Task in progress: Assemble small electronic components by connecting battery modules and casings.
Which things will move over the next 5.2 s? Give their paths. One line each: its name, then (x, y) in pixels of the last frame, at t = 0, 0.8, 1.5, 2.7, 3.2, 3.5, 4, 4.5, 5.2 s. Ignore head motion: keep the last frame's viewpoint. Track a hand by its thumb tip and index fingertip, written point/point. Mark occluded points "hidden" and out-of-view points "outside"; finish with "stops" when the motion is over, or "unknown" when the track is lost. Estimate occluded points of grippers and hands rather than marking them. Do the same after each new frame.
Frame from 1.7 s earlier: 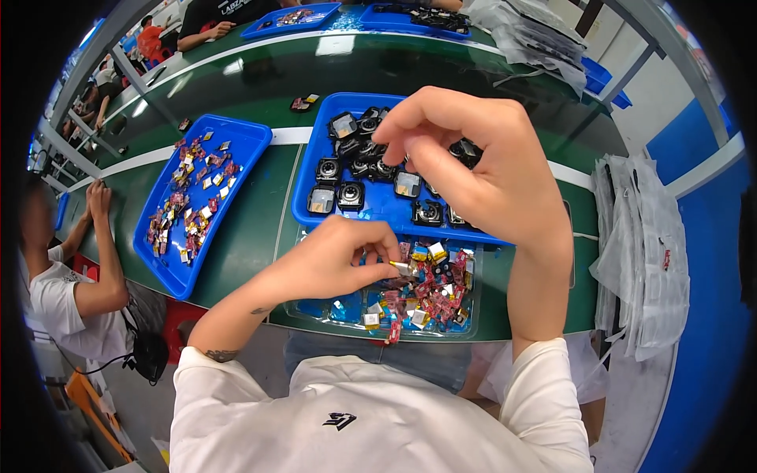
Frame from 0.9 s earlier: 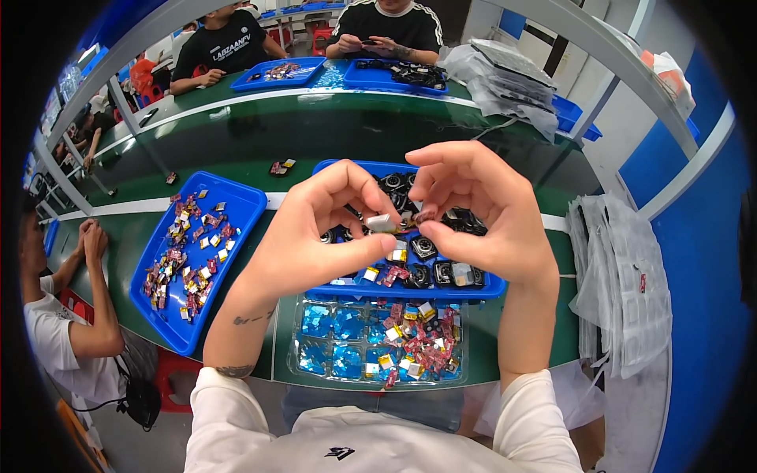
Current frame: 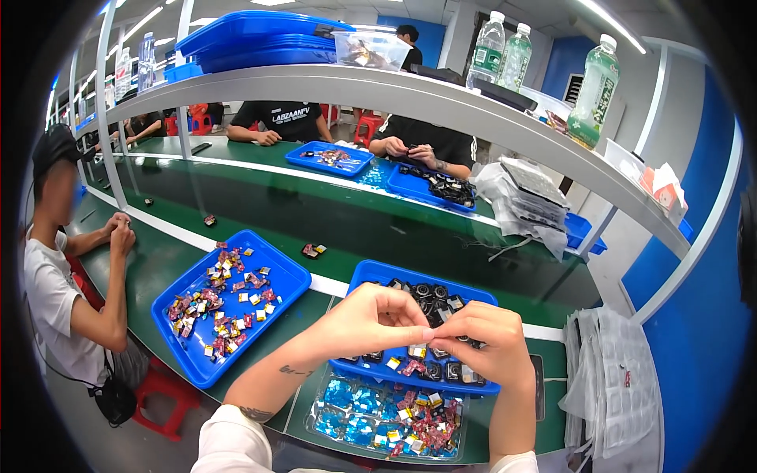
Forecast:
red circuit board with wired battery: (423, 343) (430, 314) (407, 308) (389, 296) (386, 289) (386, 291) (380, 289) (384, 293) (423, 291)
left hand: (427, 334)/(424, 331) (425, 322)/(416, 318) (426, 319)/(423, 313) (419, 302)/(413, 305) (408, 290)/(405, 293) (406, 294)/(400, 292) (399, 292)/(395, 291) (403, 294)/(400, 290) (414, 293)/(412, 291)
right hand: (435, 346)/(441, 334) (448, 325)/(449, 310) (448, 313)/(447, 319) (379, 338)/(383, 332) (415, 289)/(408, 272) (407, 298)/(404, 279) (405, 300)/(401, 283) (414, 297)/(407, 281) (428, 291)/(431, 272)

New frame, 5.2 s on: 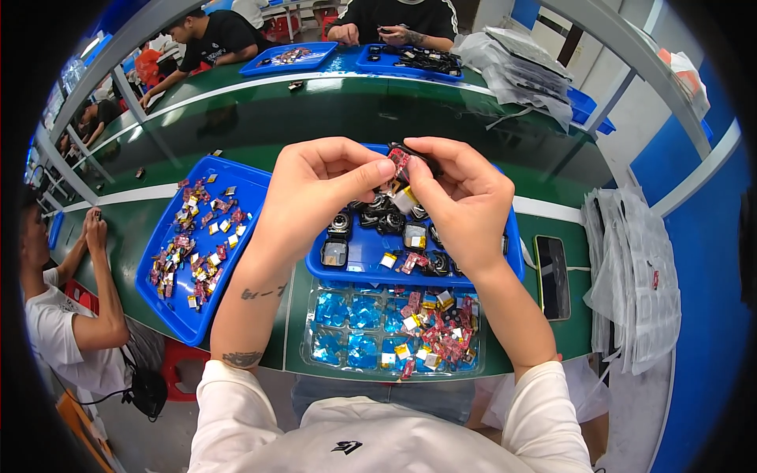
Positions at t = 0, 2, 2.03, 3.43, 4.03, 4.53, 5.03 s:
red circuit board with wired battery: (400, 163) (344, 171) (344, 171) (344, 171) (344, 171) hidden hidden
black square casing: (412, 161) (305, 177) stops
red circuit board with wired battery: hidden hidden hidden (368, 306) (361, 295) (368, 265) (399, 227)
left hand: (389, 168)/(387, 166) (378, 314)/(382, 299) (376, 313)/(381, 298) (358, 313)/(358, 304) (341, 318)/(339, 295) (377, 347)/(360, 318) (394, 342)/(392, 341)
right hand: (409, 164)/(409, 138) (410, 203)/(411, 196) (406, 227)/(407, 214) (386, 301)/(390, 288) (386, 290)/(387, 280) (396, 267)/(394, 255) (414, 224)/(417, 214)

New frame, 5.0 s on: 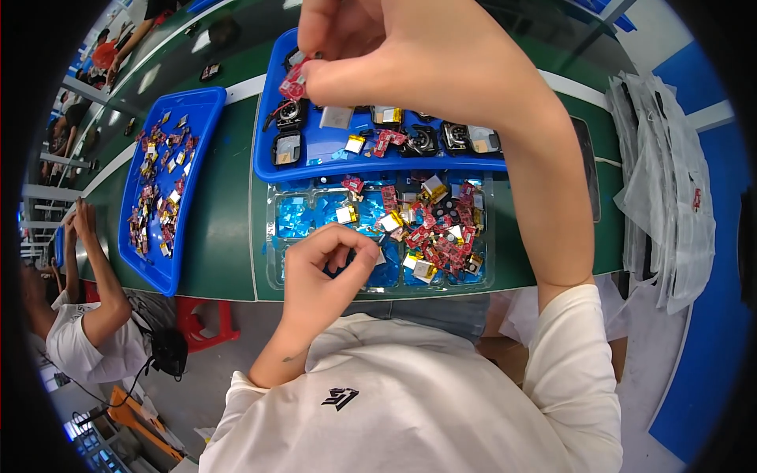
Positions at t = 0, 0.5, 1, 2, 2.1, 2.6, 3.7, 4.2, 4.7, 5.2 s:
red circuit board with wired battery: (296, 80) (307, 71) (303, 123) hidden hidden outside (436, 17) (521, 38) (476, 48) (448, 53)
left hand: (372, 251)/(369, 250) (365, 237)/(363, 230) (261, 181)/(271, 168) (310, 202)/(300, 166) (325, 200)/(315, 163) (384, 192)/(374, 184) (392, 197)/(377, 182) (467, 225)/(448, 188) (405, 206)/(405, 187) (357, 199)/(354, 184)
right hand: (314, 68)/(329, 57) (302, 95)/(289, 87) (309, 137)/(294, 134) (282, 191)/(295, 166) (272, 170)/(293, 140) unknown

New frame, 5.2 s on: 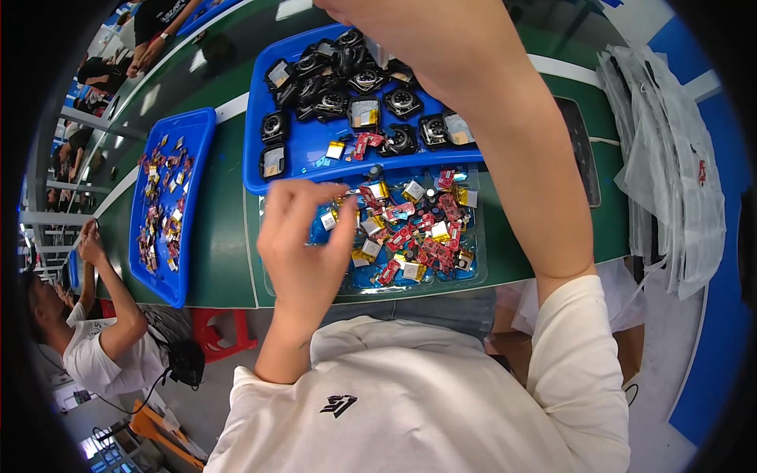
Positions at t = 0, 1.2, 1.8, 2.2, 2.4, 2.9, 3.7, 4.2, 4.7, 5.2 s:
red circuit board with wired battery: (376, 50) hidden hidden hidden hidden hidden hidden hidden (320, 43) hidden
left hand: (342, 203)/(335, 189) (398, 227)/(398, 215) (410, 229)/(414, 214) (389, 205)/(389, 204) (371, 200)/(377, 192) (399, 254)/(397, 248) (398, 250)/(400, 230) (417, 242)/(418, 238) (378, 235)/(371, 234) (191, 289)/(195, 295)
right hand: outside outside/(284, 18) outside/(293, 37) outside/(287, 46) outside/(296, 46) outside/(328, 33) (269, 4)/(336, 49) outside/(354, 29) outside/(260, 0) outside

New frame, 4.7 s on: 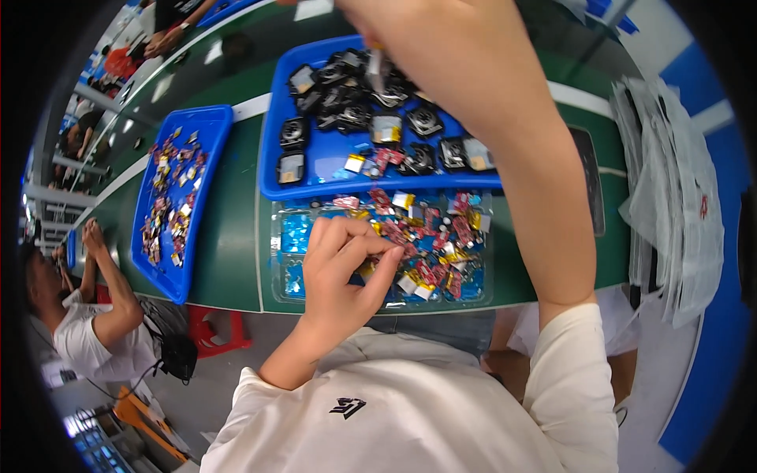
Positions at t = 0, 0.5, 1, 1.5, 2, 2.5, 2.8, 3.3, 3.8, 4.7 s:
red circuit board with wired battery: (375, 61) hidden hidden hidden hidden hidden hidden hidden hidden (349, 150)
small dark component with ribbon cable: hidden hidden hidden hidden hidden (181, 230) (245, 215) (275, 235) (279, 238) hidden
left hand: (394, 252)/(389, 249) (197, 283)/(201, 289) (181, 261)/(176, 254) (173, 261)/(174, 255) (184, 240)/(178, 235) (176, 235)/(167, 231) (246, 229)/(237, 212) (266, 245)/(264, 239) (270, 245)/(270, 238) (207, 139)/(205, 140)
right hand: outside/(318, 5) (382, 11)/(378, 9) (390, 22)/(375, 42) (378, 30)/(366, 53) (364, 38)/(358, 63) (329, 123)/(322, 108) (298, 183)/(276, 161) (293, 26)/(260, 27) unknown

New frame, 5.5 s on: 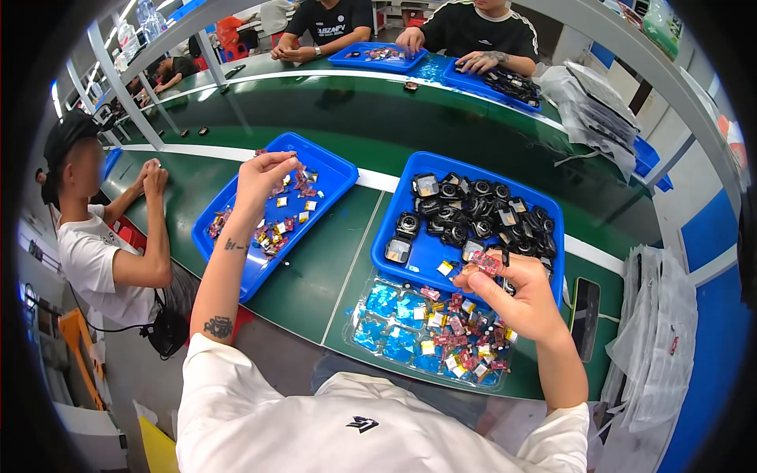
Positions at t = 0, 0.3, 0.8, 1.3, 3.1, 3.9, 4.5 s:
red circuit board with wired battery: (486, 263) (477, 268) (441, 290) (401, 310) hidden (407, 296) (403, 298)
black square casing: hidden hidden hidden hidden (446, 288) (429, 325) (431, 325)
left hand: (294, 160)/(293, 155) (307, 181)/(312, 179) (406, 308)/(412, 293) (392, 299)/(403, 293) (413, 290)/(419, 284) (417, 314)/(434, 313) (410, 316)/(431, 312)
right hand: (471, 279)/(464, 277) (462, 285)/(460, 283) (437, 307)/(450, 308) (431, 310)/(440, 305) (445, 287)/(436, 265) (439, 327)/(421, 315) (439, 325)/(422, 317)

